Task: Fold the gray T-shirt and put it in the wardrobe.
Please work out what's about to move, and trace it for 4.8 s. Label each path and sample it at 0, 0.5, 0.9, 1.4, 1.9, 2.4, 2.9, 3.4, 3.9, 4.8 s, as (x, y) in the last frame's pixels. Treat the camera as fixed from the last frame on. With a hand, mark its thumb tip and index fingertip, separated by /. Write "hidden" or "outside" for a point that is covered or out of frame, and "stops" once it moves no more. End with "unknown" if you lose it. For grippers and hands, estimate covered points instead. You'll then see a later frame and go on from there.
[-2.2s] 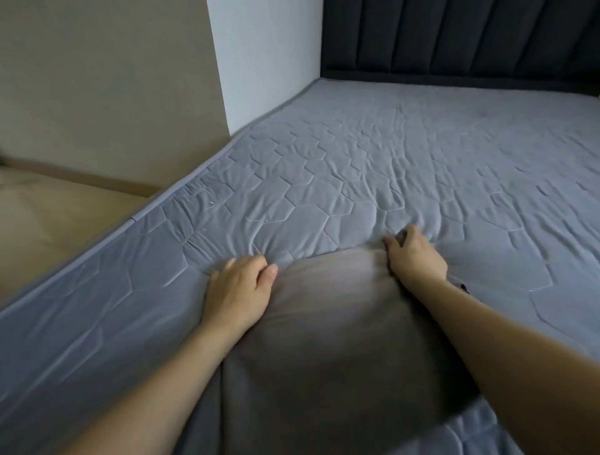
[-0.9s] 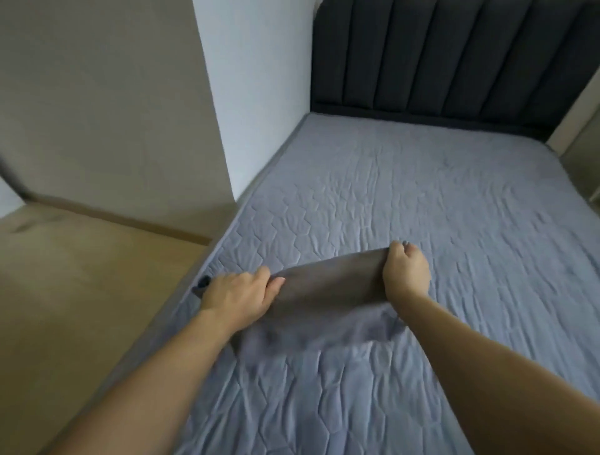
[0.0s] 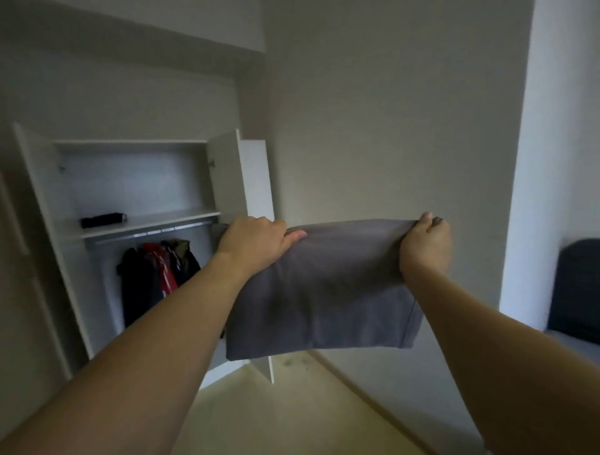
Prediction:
folded dark gray T-shirt: (323, 288) (213, 239) (177, 229) (165, 222) (159, 205) (161, 221) (160, 220) (158, 218) (156, 217) (153, 210)
left hand: (306, 233)/(279, 233) (200, 204)/(190, 204) (160, 204)/(151, 205) (149, 208)/(143, 209) (144, 188)/(138, 189) (147, 213)/(142, 212) (146, 213)/(143, 212) (149, 215)/(141, 215) (148, 215)/(140, 215) (166, 203)/(161, 200)
right hand: (434, 213)/(425, 226) (282, 194)/(284, 202) (207, 188)/(215, 193) (183, 202)/(188, 199) (176, 187)/(180, 184) (166, 208)/(172, 201) (162, 213)/(168, 210) (159, 212)/(165, 210) (159, 212)/(164, 209) (182, 203)/(186, 199)

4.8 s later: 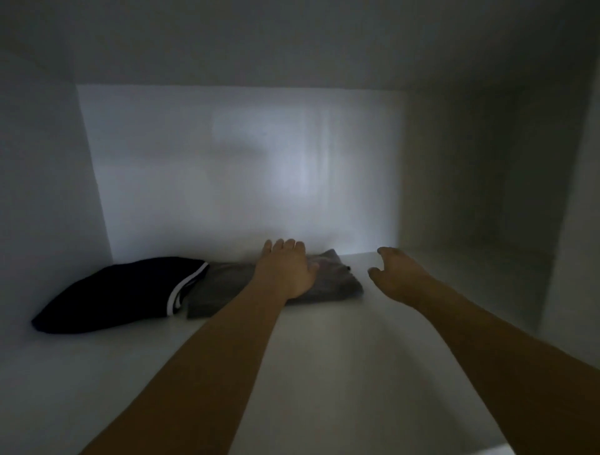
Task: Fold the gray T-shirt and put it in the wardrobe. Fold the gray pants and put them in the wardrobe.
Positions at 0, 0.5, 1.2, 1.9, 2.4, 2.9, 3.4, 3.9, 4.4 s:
left hand: (315, 261)/(299, 244) (451, 292)/(424, 253) unknown
right hand: (370, 267)/(381, 250) (552, 332)/(557, 287) unknown

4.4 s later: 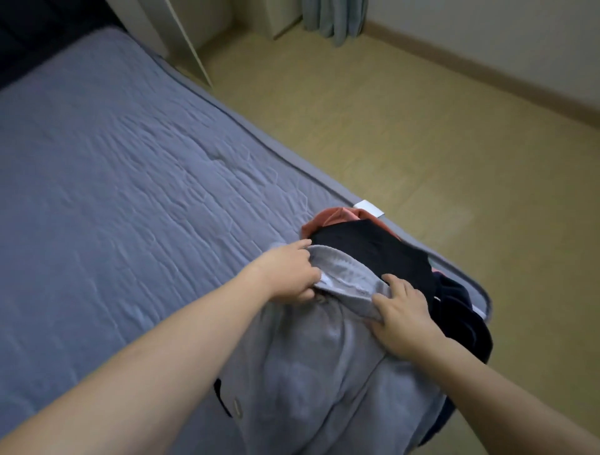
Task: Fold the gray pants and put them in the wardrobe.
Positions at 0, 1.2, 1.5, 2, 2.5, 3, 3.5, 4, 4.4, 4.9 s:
light gray short pants: (328, 366) hidden hidden outside outside outside outside outside outside outside

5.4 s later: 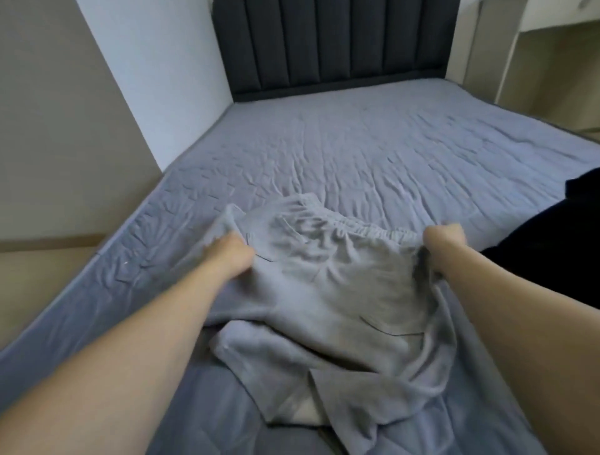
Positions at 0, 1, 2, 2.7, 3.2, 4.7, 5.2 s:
light gray short pants: (333, 305) (300, 251) (323, 298) (270, 180) (255, 208) (241, 270) (239, 274)
left hand: (243, 249)/(241, 250) (203, 210)/(193, 204) (387, 418)/(364, 370) (164, 125)/(154, 123) (127, 140)/(120, 155) (169, 192)/(169, 198) (168, 216)/(169, 221)
right hand: (427, 236)/(434, 236) (314, 141)/(330, 140) (401, 221)/(397, 234) (413, 63)/(416, 92) (366, 100)/(373, 118) (304, 264)/(305, 274) (300, 259)/(293, 249)

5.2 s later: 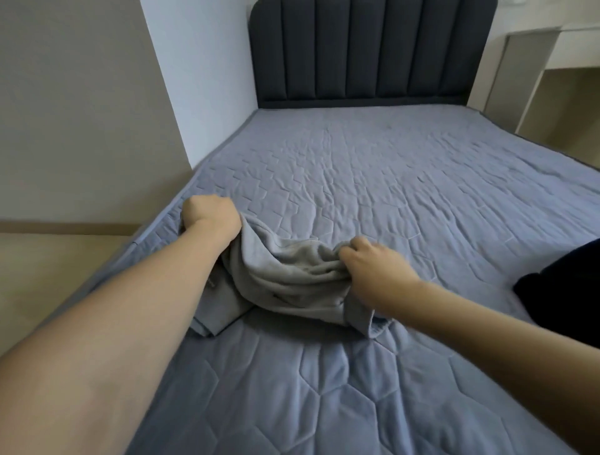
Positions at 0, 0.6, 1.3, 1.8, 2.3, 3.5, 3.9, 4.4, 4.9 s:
light gray short pants: (286, 277) (348, 204) (308, 301) (328, 304) (344, 305) (327, 312) (313, 306) (320, 299) (345, 285)
left hand: (219, 213)/(217, 218) (222, 142)/(212, 125) (262, 226)/(263, 206) (403, 252)/(407, 252) (410, 255)/(404, 261) (313, 260)/(307, 243) (263, 253)/(259, 242) (240, 247)/(240, 246) (253, 206)/(265, 204)
right hand: (354, 267)/(344, 257) (455, 142)/(454, 142) (424, 242)/(429, 233) (404, 298)/(418, 298) (407, 323)/(418, 317) (359, 271)/(361, 242) (359, 255)/(370, 243) (206, 361)/(233, 331) (287, 302)/(284, 294)

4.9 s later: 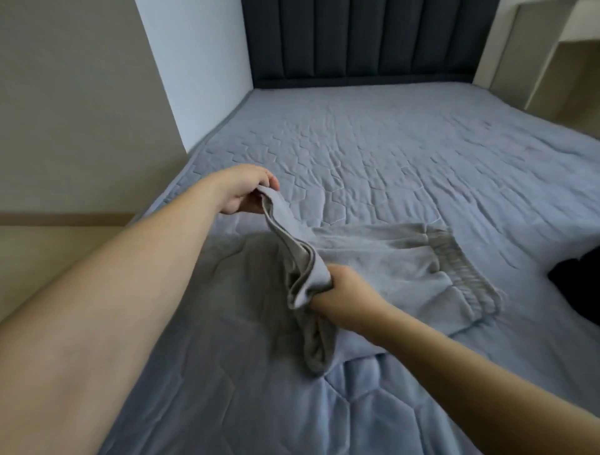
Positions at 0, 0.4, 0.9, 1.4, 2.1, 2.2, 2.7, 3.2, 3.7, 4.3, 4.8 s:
light gray short pants: (370, 277) (387, 304) (421, 307) (411, 307) (407, 310) (410, 303) outside hidden hidden hidden hidden
left hand: (260, 191)/(275, 188) (421, 225)/(417, 225) (439, 223)/(430, 204) (428, 216)/(415, 217) (361, 248)/(361, 254) (358, 241)/(357, 249) outside unknown
right hand: (307, 298)/(303, 289) (505, 275)/(473, 293) (492, 317)/(482, 299) (442, 266)/(452, 275) (414, 222)/(422, 237) (417, 210)/(420, 226) outside unknown

